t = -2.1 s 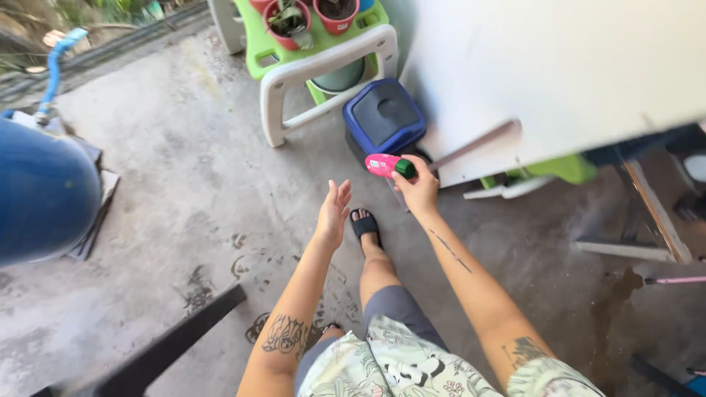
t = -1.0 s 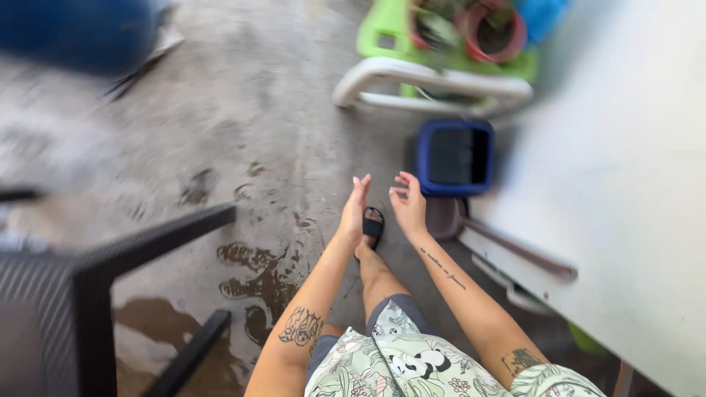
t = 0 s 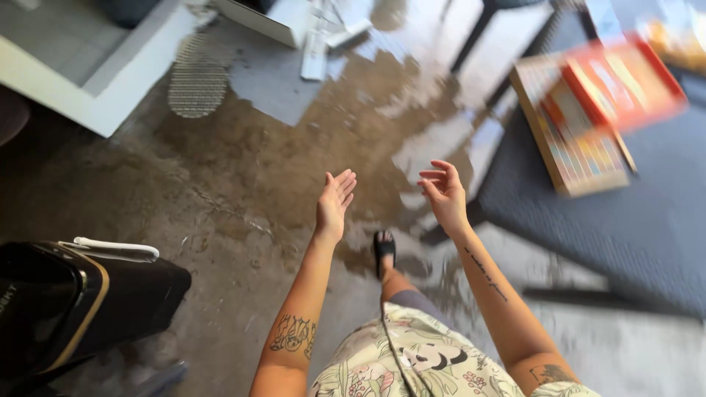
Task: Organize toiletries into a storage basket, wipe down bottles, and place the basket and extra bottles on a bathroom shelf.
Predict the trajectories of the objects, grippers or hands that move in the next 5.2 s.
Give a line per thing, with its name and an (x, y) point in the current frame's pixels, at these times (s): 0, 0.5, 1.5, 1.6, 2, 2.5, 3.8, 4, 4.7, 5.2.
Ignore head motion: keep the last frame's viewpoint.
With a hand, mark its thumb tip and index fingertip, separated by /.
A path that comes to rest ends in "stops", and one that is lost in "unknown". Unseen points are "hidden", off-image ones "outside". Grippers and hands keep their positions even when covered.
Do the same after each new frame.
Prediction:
left hand: (325, 174)/(349, 169) (236, 61)/(268, 51) outside outside outside outside outside outside outside outside
right hand: (425, 179)/(432, 162) (363, 33)/(367, 11) outside outside outside outside outside outside outside outside

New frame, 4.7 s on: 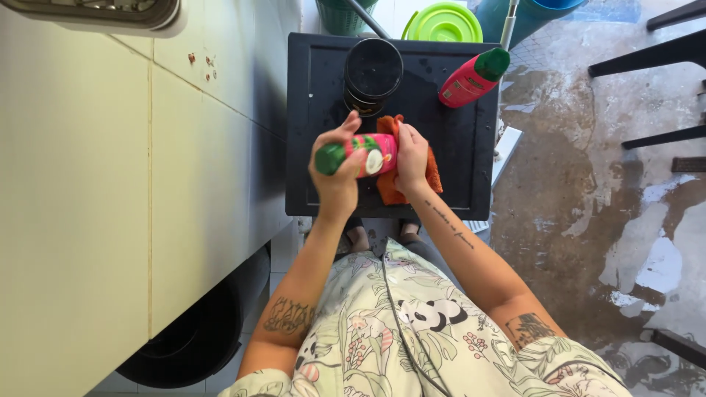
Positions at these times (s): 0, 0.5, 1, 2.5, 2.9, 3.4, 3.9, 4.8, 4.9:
orange cloth: (406, 168) (417, 148) (410, 160) outside stops
pink shampoo bottle with green cap: (359, 156) (377, 139) (397, 165) outside outside outside (165, 396) outside outside
left hand: (357, 151)/(346, 135) (384, 148)/(369, 127) (403, 169)/(388, 140) outside outside outside/(280, 393) outside/(161, 388) outside outside
right hand: (400, 121)/(393, 133) (449, 130)/(429, 119) (415, 123)/(408, 132) outside outside outside/(287, 385) outside/(167, 378) outside outside

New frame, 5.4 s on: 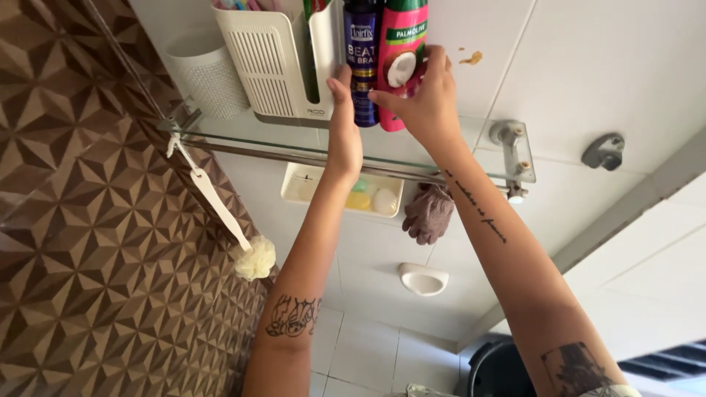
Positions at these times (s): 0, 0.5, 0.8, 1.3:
pink shampoo bottle with green cap: (402, 60) (441, 80) (441, 80) hidden
left hand: (329, 87)/(348, 66) (381, 114)/(389, 78) (517, 223)/(538, 200) outside
right hand: (373, 96)/(421, 53) (448, 121)/(504, 86) (555, 243)/(596, 229) outside

